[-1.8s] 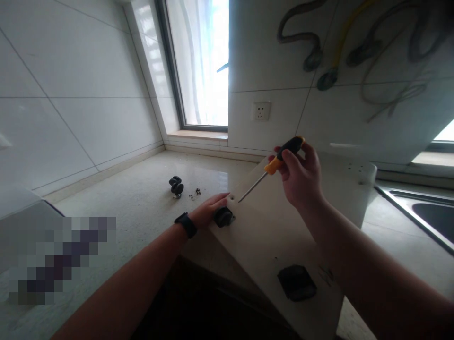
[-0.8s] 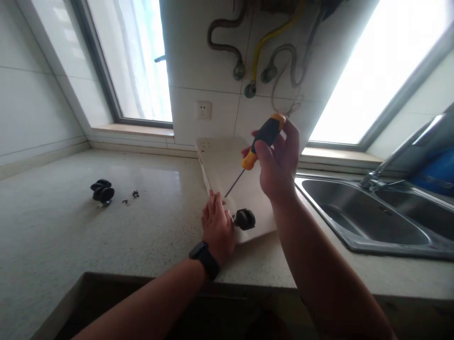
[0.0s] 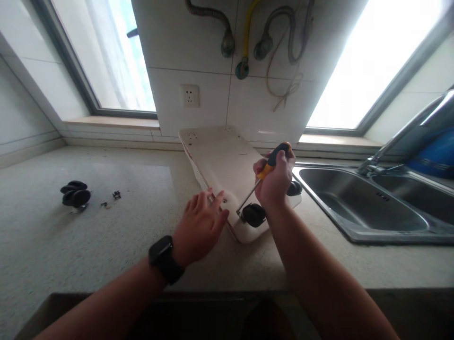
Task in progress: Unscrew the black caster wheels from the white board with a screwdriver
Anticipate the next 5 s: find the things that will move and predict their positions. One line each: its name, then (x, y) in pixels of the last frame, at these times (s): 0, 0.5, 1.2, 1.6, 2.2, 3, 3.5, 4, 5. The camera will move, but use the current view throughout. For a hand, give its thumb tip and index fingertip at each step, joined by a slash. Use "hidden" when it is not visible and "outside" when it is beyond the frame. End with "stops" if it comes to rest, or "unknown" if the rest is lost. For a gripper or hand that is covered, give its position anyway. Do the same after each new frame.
yellow and black screwdriver: (267, 169) (281, 174) (320, 187) (325, 186) (336, 193) (289, 178) (285, 180) (283, 181) (284, 177)
white board: (234, 178) (235, 178) (223, 183) (222, 181) (221, 176) stops
black caster wheel: (253, 214) (253, 216) (264, 218) (263, 213) (266, 214) stops
left hand: (226, 210)/(224, 195) (229, 178)/(228, 162) (233, 186)/(218, 170) (232, 190)/(226, 173) (245, 211)/(277, 205) (246, 201)/(262, 201) (245, 202)/(256, 201) (267, 210)/(270, 210) (270, 211)/(261, 208)

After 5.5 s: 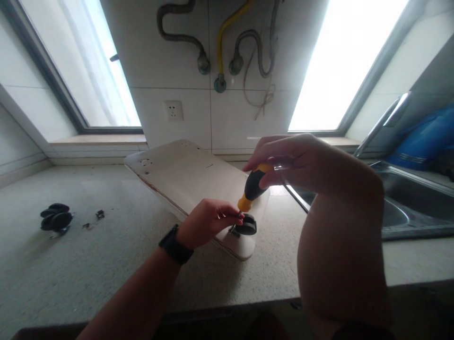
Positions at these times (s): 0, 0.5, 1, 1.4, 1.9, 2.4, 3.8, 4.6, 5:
yellow and black screwdriver: (250, 191) (255, 189) (256, 188) (258, 188) (260, 189) (263, 193) (258, 186) (250, 183) (249, 183)
left hand: (243, 222)/(245, 220) (243, 219)/(248, 217) (245, 220)/(247, 218) (247, 222)/(241, 219) (245, 219)/(247, 219) (248, 223)/(242, 221) (248, 222)/(240, 220) (247, 216)/(243, 214) (248, 220)/(237, 215)
right hand: (258, 185)/(245, 170) (276, 183)/(252, 173) (257, 190)/(259, 174) (257, 190)/(252, 171) (266, 196)/(256, 175) (285, 190)/(268, 186) (255, 194)/(255, 173) (249, 173)/(256, 168) (245, 173)/(260, 174)

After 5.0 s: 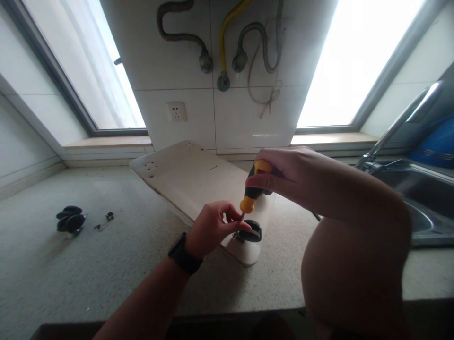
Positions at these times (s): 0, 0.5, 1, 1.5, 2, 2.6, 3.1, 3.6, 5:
yellow and black screwdriver: (251, 194) (253, 192) (257, 198) (253, 192) (253, 188) (268, 155) (266, 155) hidden hidden
small dark screw: hidden hidden hidden (235, 237) (237, 234) (236, 212) (236, 211) (233, 212) (98, 224)
left hand: (252, 228)/(241, 222) (252, 226)/(244, 225) (246, 229)/(247, 225) (249, 226)/(241, 221) (246, 220)/(240, 217) (232, 204)/(236, 214) (236, 213)/(235, 216) (235, 215)/(232, 217) (91, 223)/(91, 223)
right hand: (247, 185)/(263, 183) (249, 196)/(248, 176) (269, 204)/(246, 180) (260, 184)/(260, 175) (261, 166)/(254, 155) (288, 113)/(279, 115) (287, 114)/(277, 117) unknown

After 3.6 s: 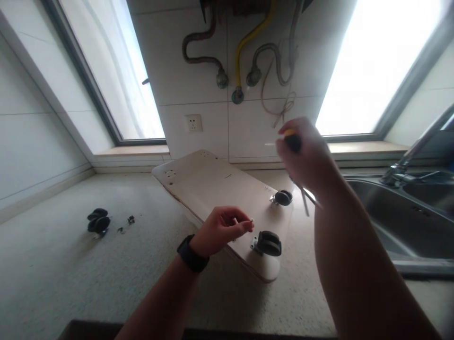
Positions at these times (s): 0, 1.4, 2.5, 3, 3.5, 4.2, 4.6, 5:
yellow and black screwdriver: hidden hidden (360, 249) (344, 302) (332, 315) (313, 336) (293, 338) (274, 285)
white board: (226, 199) (226, 199) (224, 206) (218, 229) (213, 240) (211, 255) stops
black caster wheel: (269, 244) (269, 244) (268, 244) (248, 271) (246, 265) (245, 263) (244, 262) (241, 262)
small dark screw: (252, 222) (122, 226) (115, 242) stops
left hand: (255, 225)/(251, 227) (117, 226)/(116, 225) (242, 254)/(244, 251) (221, 271)/(226, 268) (219, 288)/(240, 286) (220, 285)/(238, 284) stops

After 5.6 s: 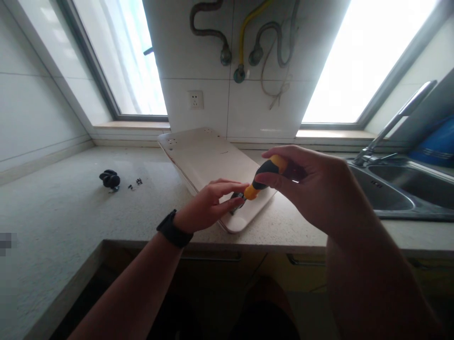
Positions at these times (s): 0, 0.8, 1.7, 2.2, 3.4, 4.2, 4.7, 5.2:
yellow and black screwdriver: (258, 182) (258, 180) (256, 178) (251, 170) (233, 146) (234, 144) stops
black caster wheel: (236, 198) hidden (232, 183) stops
left hand: (243, 202)/(252, 191) (256, 204)/(241, 200) (253, 200)/(241, 198) (251, 195)/(241, 191) (240, 174)/(234, 172) (240, 177)/(235, 175) (241, 175)/(236, 170) (245, 175)/(231, 175)
right hand: (255, 178)/(261, 159) (264, 176)/(251, 145) (252, 172)/(247, 147) (246, 164)/(247, 140) (230, 124)/(231, 107) (223, 125)/(224, 111) (228, 126)/(231, 102) (219, 127)/(222, 104)

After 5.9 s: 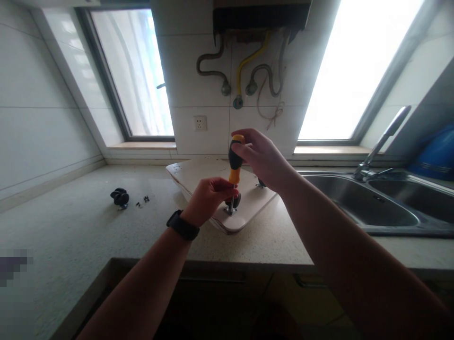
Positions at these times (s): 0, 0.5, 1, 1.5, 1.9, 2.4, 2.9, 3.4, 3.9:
yellow and black screwdriver: (235, 168) (239, 170) (233, 167) (250, 163) (255, 177) (288, 187) (288, 213) (288, 217) (283, 224)
small dark screw: hidden hidden (230, 212) (223, 216) (223, 225) (157, 198) (140, 201) stops
left hand: (240, 191)/(238, 189) (245, 193)/(239, 188) (240, 191)/(238, 188) (223, 199)/(224, 193) (221, 230)/(223, 223) (158, 201)/(160, 199) (141, 200)/(143, 199) (142, 193)/(143, 194) (216, 195)/(216, 193)
right hand: (232, 148)/(232, 138) (223, 155)/(230, 140) (235, 152)/(230, 136) (261, 143)/(266, 130) (270, 156)/(275, 150) (307, 175)/(306, 175) (298, 196)/(301, 194) (297, 200)/(300, 198) (289, 207)/(292, 207)

